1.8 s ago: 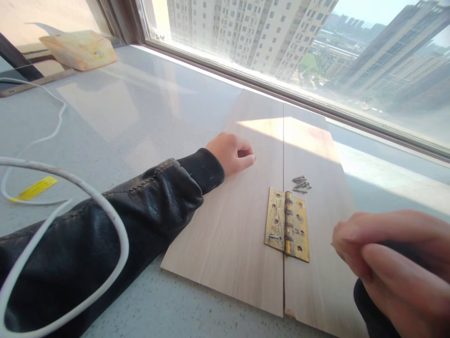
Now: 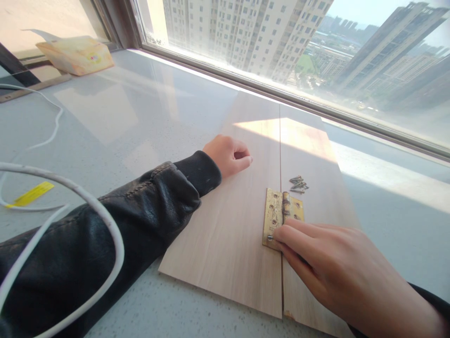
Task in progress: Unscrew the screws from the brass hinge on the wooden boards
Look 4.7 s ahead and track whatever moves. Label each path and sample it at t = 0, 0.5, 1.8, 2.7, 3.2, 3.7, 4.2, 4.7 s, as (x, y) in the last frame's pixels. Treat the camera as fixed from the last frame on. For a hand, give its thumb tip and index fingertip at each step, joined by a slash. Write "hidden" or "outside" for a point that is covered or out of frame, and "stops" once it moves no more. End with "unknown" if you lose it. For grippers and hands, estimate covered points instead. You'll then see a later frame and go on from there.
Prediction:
small black-handled screwdriver: hidden hidden (350, 221) (329, 196) (323, 197) (323, 194) (334, 193) (331, 191)
small metal screw: (271, 238) hidden (299, 206) (299, 188) (297, 187) stops

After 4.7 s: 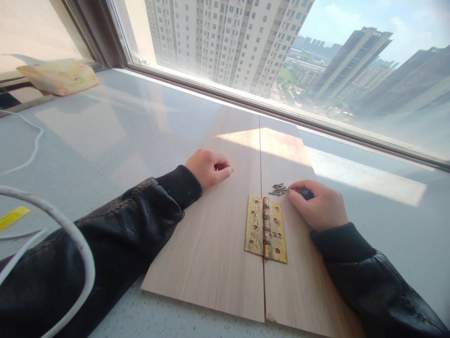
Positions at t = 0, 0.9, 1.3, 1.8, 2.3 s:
small black-handled screwdriver: (306, 193) (290, 205) (306, 197) (309, 199) (305, 204)
left hand: (230, 170)/(228, 175) (229, 169)/(227, 174) (232, 176)/(230, 163) (235, 173)/(232, 159) (235, 174)/(231, 159)
right hand: (292, 191)/(290, 190) (275, 200)/(270, 197) (289, 188)/(286, 188) (291, 192)/(288, 191) (289, 197)/(285, 196)

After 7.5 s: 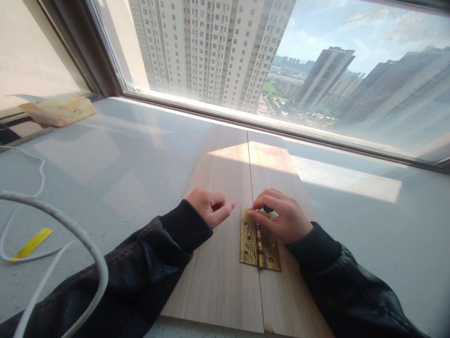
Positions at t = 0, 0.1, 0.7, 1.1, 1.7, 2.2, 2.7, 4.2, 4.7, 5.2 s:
small black-handled screwdriver: (267, 208) (268, 209) (268, 213) (269, 214) (294, 186) (271, 196) (266, 199) (261, 207) (261, 205) (265, 203)
right hand: (252, 212)/(253, 211) (251, 212)/(249, 207) (252, 213)/(247, 210) (252, 213)/(247, 209) (293, 186)/(279, 177) (275, 196)/(266, 182) (258, 203)/(255, 190) (257, 216)/(265, 206) (272, 202)/(258, 198) (262, 208)/(271, 199)

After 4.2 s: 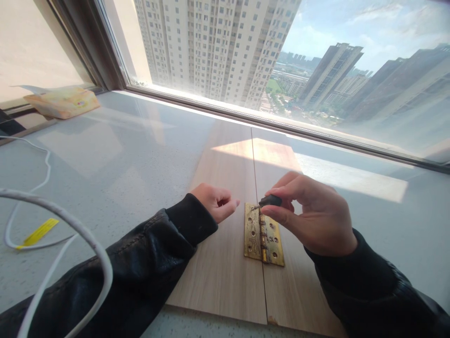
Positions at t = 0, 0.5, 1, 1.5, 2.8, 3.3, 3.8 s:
right hand: (263, 210)/(272, 201) (279, 197)/(265, 192) (269, 203)/(278, 194) (280, 199)/(261, 192) (263, 198)/(262, 187) (269, 209)/(276, 198) (279, 209)/(263, 200)

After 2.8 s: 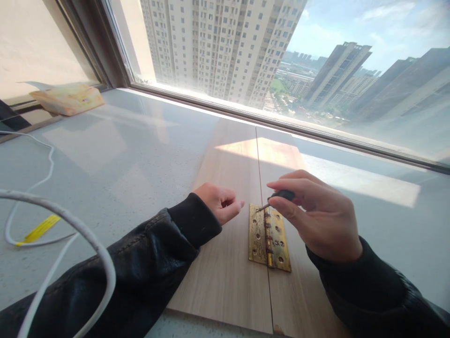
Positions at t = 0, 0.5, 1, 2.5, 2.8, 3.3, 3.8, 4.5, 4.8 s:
small black-handled screwdriver: (279, 198) (281, 204) (281, 207) (291, 203) (282, 220) (286, 208) (228, 243) (293, 195) (278, 194)
right hand: (270, 199)/(269, 188) (276, 211)/(284, 199) (288, 212)/(270, 202) (272, 198)/(285, 206) (277, 205)/(279, 221) (295, 195)/(282, 204) (247, 244)/(240, 242) (298, 196)/(294, 177) (283, 195)/(280, 178)

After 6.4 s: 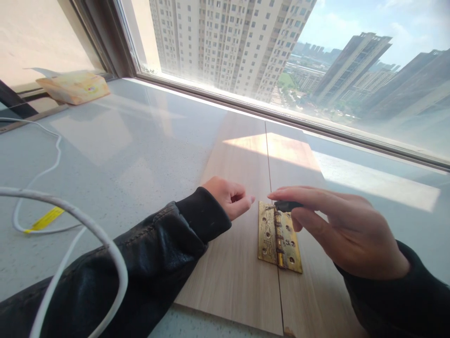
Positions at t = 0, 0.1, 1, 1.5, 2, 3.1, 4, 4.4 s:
small black-handled screwdriver: (285, 207) (290, 204) (289, 198) (290, 201) (298, 198) (290, 201) (292, 206) (288, 213)
right hand: (293, 211)/(276, 196) (290, 209)/(284, 199) (286, 206)/(296, 195) (296, 204)/(281, 192) (289, 200)/(303, 194) (292, 203)/(289, 192) (296, 211)/(284, 200) (289, 221)/(281, 207)

